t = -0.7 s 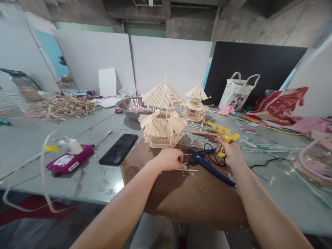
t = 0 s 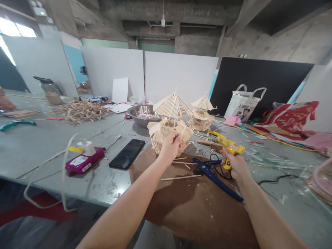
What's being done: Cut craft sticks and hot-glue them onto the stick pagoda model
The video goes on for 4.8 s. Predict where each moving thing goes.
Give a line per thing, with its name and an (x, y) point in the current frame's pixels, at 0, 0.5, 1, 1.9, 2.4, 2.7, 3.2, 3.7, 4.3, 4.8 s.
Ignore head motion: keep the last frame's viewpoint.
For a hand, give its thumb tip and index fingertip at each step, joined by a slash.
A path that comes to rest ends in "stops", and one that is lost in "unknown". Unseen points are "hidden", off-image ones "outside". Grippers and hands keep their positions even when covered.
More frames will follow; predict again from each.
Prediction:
yellow hot glue gun: (230, 147) (230, 146) (231, 148) (231, 147) (230, 147) (230, 147) (230, 148) (230, 147) (231, 147) (236, 143)
long wooden craft stick: (181, 178) (181, 178) (181, 178) (174, 146) (177, 125) (176, 126) (176, 123) (177, 123) (178, 124) (185, 137)
short wooden craft stick: (181, 136) (178, 121) (188, 159) (186, 179) stops
left hand: (182, 137)/(183, 142) (179, 124)/(179, 127) (184, 161)/(183, 161) (179, 144)/(178, 146) (179, 127)/(180, 124) (177, 128)/(179, 123) (179, 125)/(179, 121) (179, 125)/(178, 120) (179, 126)/(179, 121) (186, 142)/(186, 136)
right hand: (223, 148)/(225, 147) (222, 149)/(225, 147) (223, 148)/(225, 148) (222, 149)/(224, 148) (222, 149)/(224, 148) (222, 149)/(223, 149) (221, 149)/(223, 149) (221, 149)/(223, 148) (222, 149)/(224, 148) (229, 142)/(232, 146)

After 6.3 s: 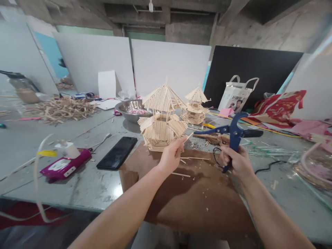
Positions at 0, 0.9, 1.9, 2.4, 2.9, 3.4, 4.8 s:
blue-handled cutter: (234, 134) (224, 141) (201, 152) stops
long wooden craft stick: (185, 140) (188, 144) (188, 144) stops
left hand: (182, 147)/(186, 139) (183, 153)/(191, 143) (184, 151)/(191, 143) (185, 151)/(191, 146) stops
right hand: (223, 147)/(218, 142) (221, 159)/(207, 149) (206, 163)/(202, 149) (207, 164)/(203, 151) (207, 164)/(202, 153) stops

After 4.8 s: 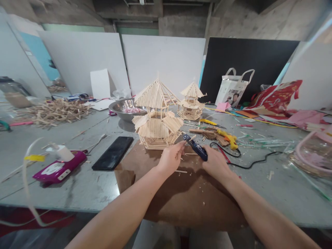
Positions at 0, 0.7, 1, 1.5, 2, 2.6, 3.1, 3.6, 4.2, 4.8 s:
long wooden craft stick: (185, 143) (184, 145) (184, 146) (184, 145) (184, 147) (183, 148) (185, 149) (187, 154) (184, 156) (181, 150)
left hand: (182, 148)/(187, 144) (185, 148)/(187, 151) (188, 148)/(187, 155) (184, 148)/(185, 149) (188, 148)/(189, 155) (187, 148)/(188, 154) (188, 148)/(184, 159) (191, 154)/(184, 165) (186, 152)/(181, 163) (185, 148)/(182, 157)
right hand: (205, 161)/(200, 151) (202, 161)/(198, 152) (202, 161)/(198, 152) (202, 160)/(199, 152) (202, 161)/(197, 152) (202, 161)/(200, 156) (202, 160)/(196, 148) (205, 163)/(195, 143) (208, 165)/(196, 142) (196, 153)/(198, 140)

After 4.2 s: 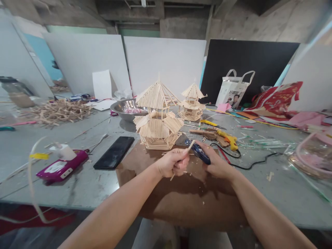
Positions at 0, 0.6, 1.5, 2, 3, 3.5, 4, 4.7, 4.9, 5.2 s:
yellow hot glue gun: (229, 139) (229, 139) (229, 139) (229, 139) (229, 139) (229, 139) (225, 138) (232, 130) (230, 130) (215, 136)
long wooden craft stick: (184, 156) (181, 150) (186, 157) (187, 154) (186, 156) (185, 152) (177, 142) (173, 138) (175, 139) (177, 142)
left hand: (186, 152)/(181, 163) (185, 148)/(182, 157) (188, 157)/(183, 161) (188, 152)/(182, 156) (190, 157)/(187, 159) (186, 152)/(185, 155) (177, 141)/(178, 147) (175, 139)/(175, 140) (176, 141)/(176, 142) (178, 144)/(178, 144)
right hand: (208, 165)/(196, 142) (196, 153)/(198, 140) (194, 155)/(196, 159) (193, 155)/(195, 160) (192, 159)/(189, 159) (203, 148)/(201, 146) (223, 141)/(230, 143) (226, 138)/(229, 136) (224, 137)/(226, 135) (210, 143)/(210, 145)

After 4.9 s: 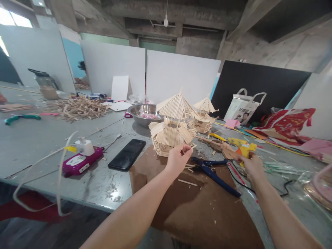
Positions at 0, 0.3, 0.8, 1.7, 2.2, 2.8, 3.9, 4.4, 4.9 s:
yellow hot glue gun: (244, 147) (231, 151) (227, 155) (223, 156) (222, 156) (223, 155) (230, 152) stops
long wooden craft stick: (190, 148) (192, 152) (193, 152) (194, 151) (194, 151) (194, 151) (187, 138) (185, 115) (185, 113)
left hand: (192, 150)/(191, 151) (193, 154)/(192, 153) (193, 154)/(192, 153) (193, 154)/(192, 153) (193, 154)/(192, 154) (193, 154)/(192, 153) (189, 136)/(186, 138) (185, 121)/(184, 124) (184, 119)/(184, 122)
right hand: (236, 154)/(239, 152) (225, 157)/(224, 159) (219, 165)/(218, 161) (215, 165)/(214, 159) (216, 166)/(213, 158) (216, 165)/(213, 157) (220, 159)/(222, 159) (221, 159)/(222, 158) unknown

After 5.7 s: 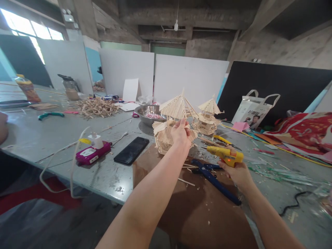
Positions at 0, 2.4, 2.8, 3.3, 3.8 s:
yellow hot glue gun: (227, 155) hidden (240, 152) (246, 151) hidden
left hand: (184, 118)/(184, 122) (186, 112)/(184, 118) (186, 112)/(184, 117) (185, 113)/(185, 118) (185, 142)/(185, 145)

